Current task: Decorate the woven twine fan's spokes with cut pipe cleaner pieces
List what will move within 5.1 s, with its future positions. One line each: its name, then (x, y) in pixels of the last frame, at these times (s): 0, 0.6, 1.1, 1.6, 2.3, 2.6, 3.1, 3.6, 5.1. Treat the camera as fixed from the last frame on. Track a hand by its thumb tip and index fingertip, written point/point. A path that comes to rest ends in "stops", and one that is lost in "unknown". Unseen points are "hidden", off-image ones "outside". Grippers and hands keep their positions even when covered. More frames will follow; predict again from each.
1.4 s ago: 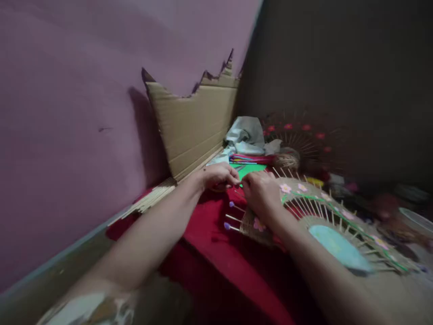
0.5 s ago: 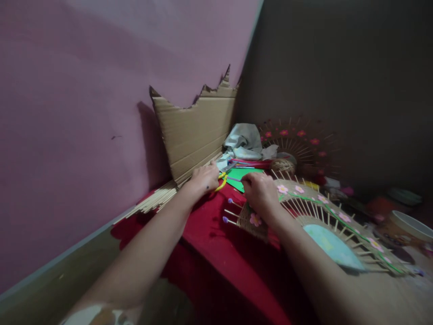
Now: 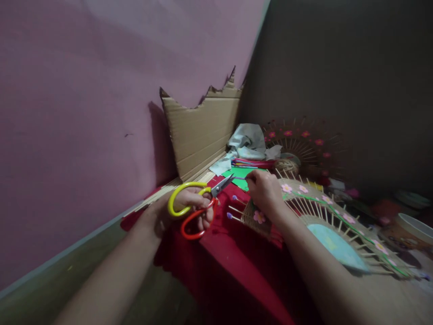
scissors with yellow and red handles: (203, 200) (209, 202) (210, 202) (214, 201) (228, 182) (233, 187) (226, 192) stops
left hand: (209, 207)/(210, 218) (219, 211)/(222, 217) (224, 208)/(220, 213) (231, 205)/(222, 210) (226, 185)/(221, 180) (226, 191)/(221, 185) (218, 174)/(219, 174) unknown
right hand: (250, 179)/(246, 180) (249, 179)/(246, 181) (249, 181)/(245, 182) (247, 184)/(244, 186) (244, 184)/(243, 188) (243, 186)/(240, 190) (241, 189)/(241, 190) (239, 191)/(238, 192) (260, 186)/(256, 186)

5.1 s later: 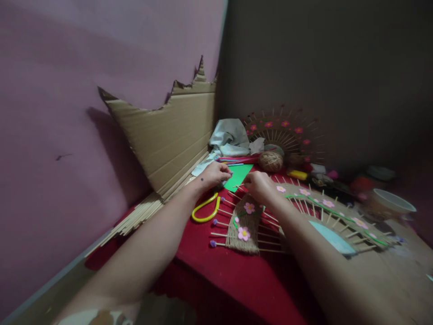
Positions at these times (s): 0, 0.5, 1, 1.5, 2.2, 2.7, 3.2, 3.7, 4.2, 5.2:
left hand: (231, 178)/(232, 178) (236, 181)/(237, 181) (240, 180)/(238, 179) (241, 181)/(239, 180) (238, 182)/(237, 183) (233, 185)/(233, 187) (235, 175)/(238, 179) (240, 178)/(234, 183) (232, 182)/(234, 185) (236, 180)/(233, 179)
right hand: (247, 184)/(243, 185) (244, 183)/(240, 183) (247, 179)/(240, 176) (246, 179)/(240, 176) (246, 180)/(238, 178) stops

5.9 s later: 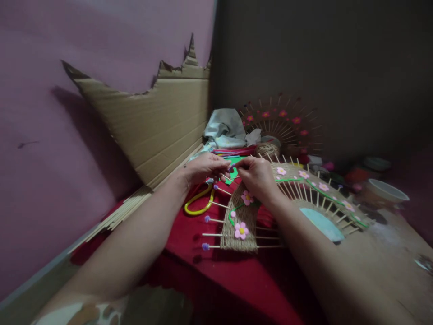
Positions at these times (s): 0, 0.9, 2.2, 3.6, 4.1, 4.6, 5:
scissors with yellow and red handles: (200, 198) (200, 198) (185, 188) (198, 189) (209, 185) (209, 186) (205, 180)
short green pipe cleaner piece: (233, 165) (234, 168) (230, 171) stops
left hand: (234, 165)/(231, 172) (232, 171)/(231, 176) (182, 192)/(189, 185) (181, 189)/(188, 187) (197, 188)/(193, 188) (203, 183)/(197, 185) (203, 179)/(199, 178)

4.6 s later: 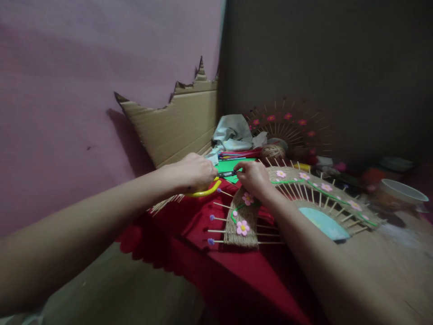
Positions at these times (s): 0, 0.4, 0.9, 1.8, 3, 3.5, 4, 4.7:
scissors with yellow and red handles: (214, 181) (211, 177) (207, 186) (207, 174) stops
left hand: (209, 180)/(204, 182) (210, 177)/(207, 177) (224, 174)/(224, 173) (241, 173)/(234, 176) (237, 180)/(228, 180) (231, 169)/(226, 176) (219, 156)/(215, 152) (218, 156)/(216, 152)
right hand: (241, 172)/(234, 170) (241, 172)/(234, 169) (238, 173)/(233, 174) (239, 173)/(238, 172) (240, 178)/(238, 178) (240, 179)/(238, 178) (217, 190)/(216, 187) (211, 194)/(210, 193)

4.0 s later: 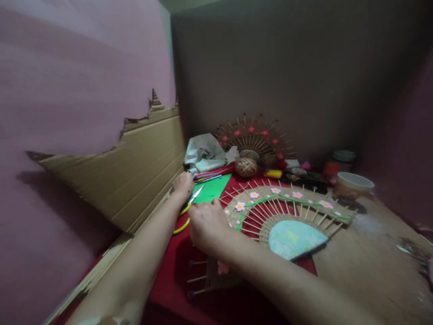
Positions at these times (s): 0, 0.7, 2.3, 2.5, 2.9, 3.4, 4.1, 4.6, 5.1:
woven twine fan with pink flowers: (274, 220) (274, 220) (274, 220) (274, 220) (274, 220) (266, 228) (272, 232) (268, 230) (265, 227)
blue pipe cleaner: hidden hidden (188, 169) (183, 162) (182, 153) (180, 133) (194, 167) (159, 184) (164, 215)
left hand: (195, 180)/(191, 177) (195, 180)/(192, 176) (173, 166)/(177, 167) (168, 157)/(169, 158) unknown
right hand: (192, 226)/(192, 223) (186, 234)/(186, 232) unknown

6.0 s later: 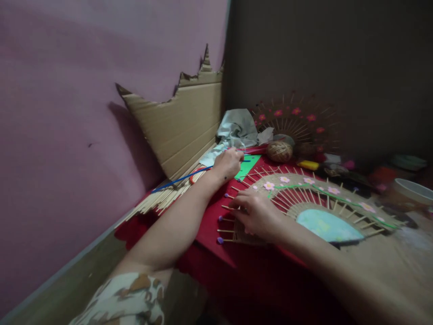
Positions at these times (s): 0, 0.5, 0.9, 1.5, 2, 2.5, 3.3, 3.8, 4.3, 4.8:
woven twine fan with pink flowers: (300, 208) (292, 208) (301, 202) (302, 198) (303, 199) (306, 202) (331, 192) (337, 192) (336, 191) (332, 188)
blue pipe cleaner: (193, 174) (216, 207) (216, 195) (200, 240) (214, 208) (144, 216) (240, 172) (147, 171) (172, 186) (168, 181)
left hand: (239, 160)/(242, 162) (214, 211)/(216, 216) (219, 200)/(221, 195) (223, 194)/(223, 188) (218, 201)/(221, 201) (214, 189)/(222, 194) (236, 180)/(241, 186) (238, 165)/(245, 173) (248, 165)/(241, 172) (239, 158)/(239, 159)
right hand: (234, 210)/(230, 212) (227, 224)/(226, 227) (228, 195)/(224, 200) (228, 188)/(221, 189) (228, 191)/(223, 197) (229, 192)/(228, 204) (249, 168)/(245, 181) (250, 172)/(249, 185) (252, 166)/(251, 181) (248, 162)/(242, 169)

